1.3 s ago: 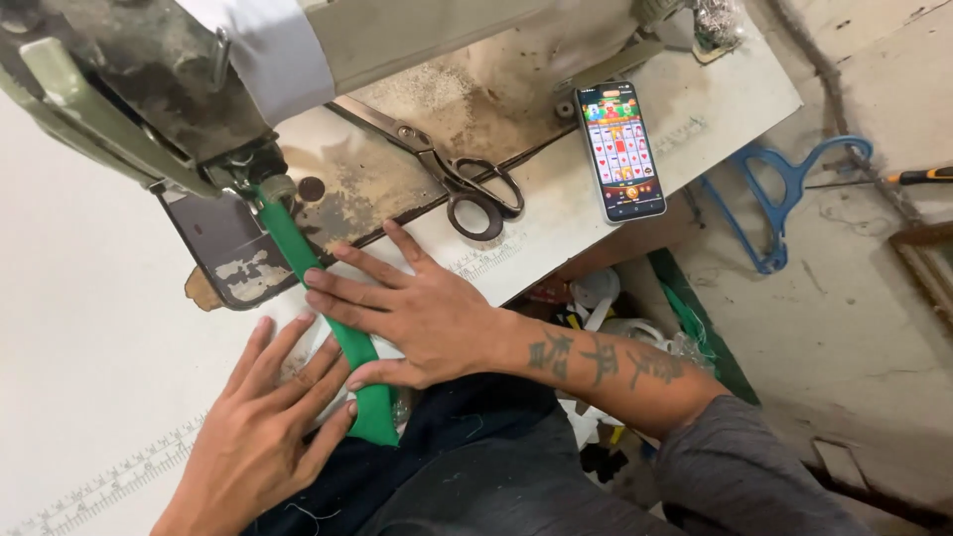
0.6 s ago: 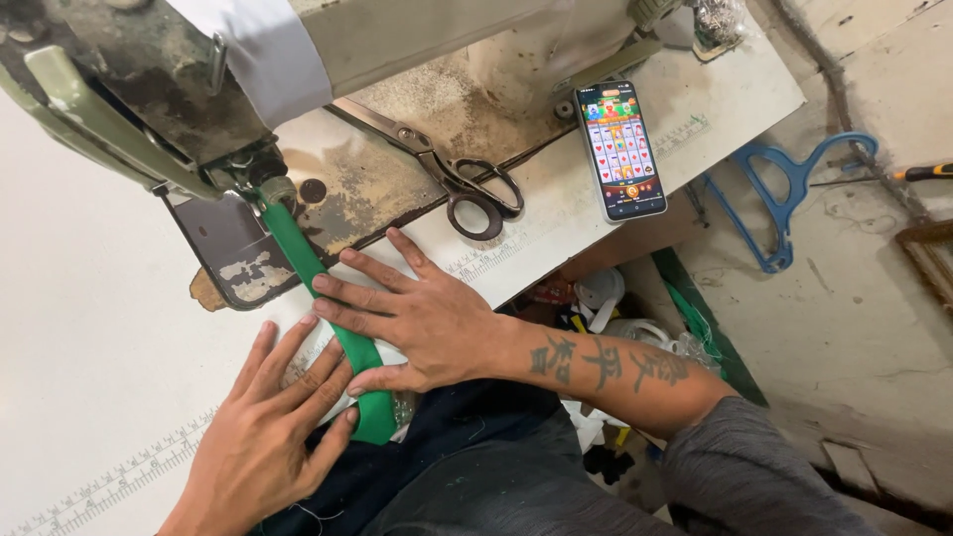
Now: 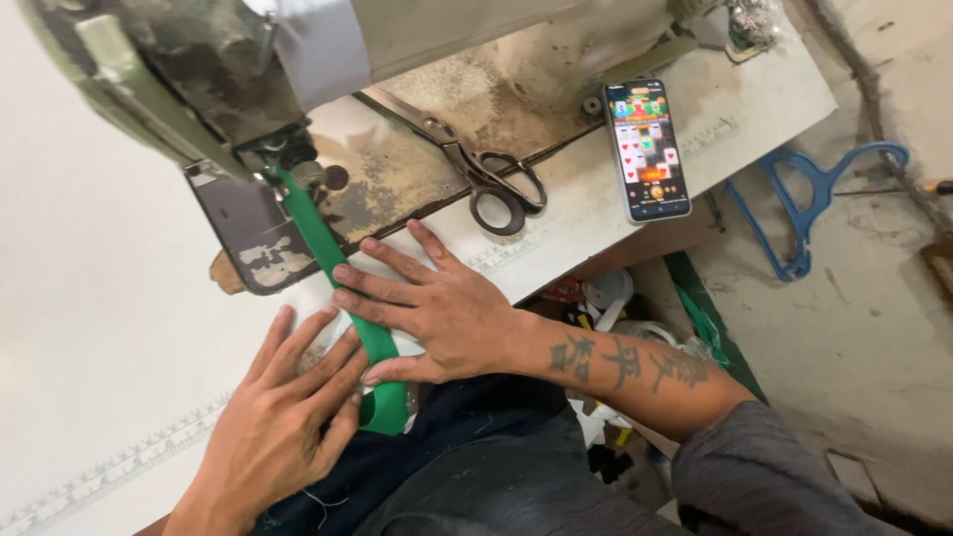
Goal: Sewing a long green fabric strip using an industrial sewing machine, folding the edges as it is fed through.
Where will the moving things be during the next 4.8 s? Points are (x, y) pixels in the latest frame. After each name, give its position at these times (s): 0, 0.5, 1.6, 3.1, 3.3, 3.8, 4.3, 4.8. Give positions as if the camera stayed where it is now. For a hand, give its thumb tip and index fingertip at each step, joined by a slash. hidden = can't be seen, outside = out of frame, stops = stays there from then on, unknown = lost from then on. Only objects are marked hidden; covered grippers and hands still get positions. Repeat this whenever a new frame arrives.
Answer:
long green fabric strip: (350, 295) (351, 296) (352, 296) (348, 291) (352, 301) (342, 292) (369, 335) (379, 335)
left hand: (360, 398)/(370, 350) (364, 397)/(371, 347) (366, 393)/(373, 347) (350, 381)/(369, 332) (333, 352)/(350, 307) (337, 327)/(321, 273) (413, 436)/(402, 426) (405, 406)/(385, 386)
right hand: (371, 381)/(335, 294) (369, 380)/(334, 293) (373, 374)/(332, 291) (376, 365)/(329, 286) (361, 342)/(313, 260) (333, 301)/(301, 222) (398, 375)/(391, 318) (430, 404)/(377, 361)

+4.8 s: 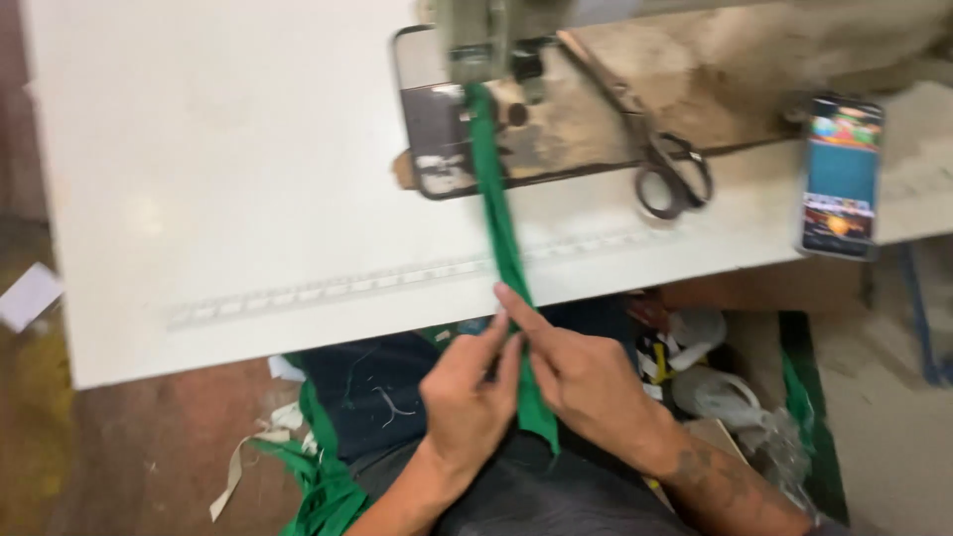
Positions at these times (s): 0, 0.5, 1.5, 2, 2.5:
left hand: (512, 339)/(501, 315) (495, 308)/(488, 301) (480, 308)/(503, 262) (488, 311)/(501, 269) (483, 308)/(505, 260)
right hand: (530, 348)/(501, 290) (527, 358)/(502, 295) (488, 288)/(491, 196) (488, 291)/(489, 198) (500, 288)/(489, 201)

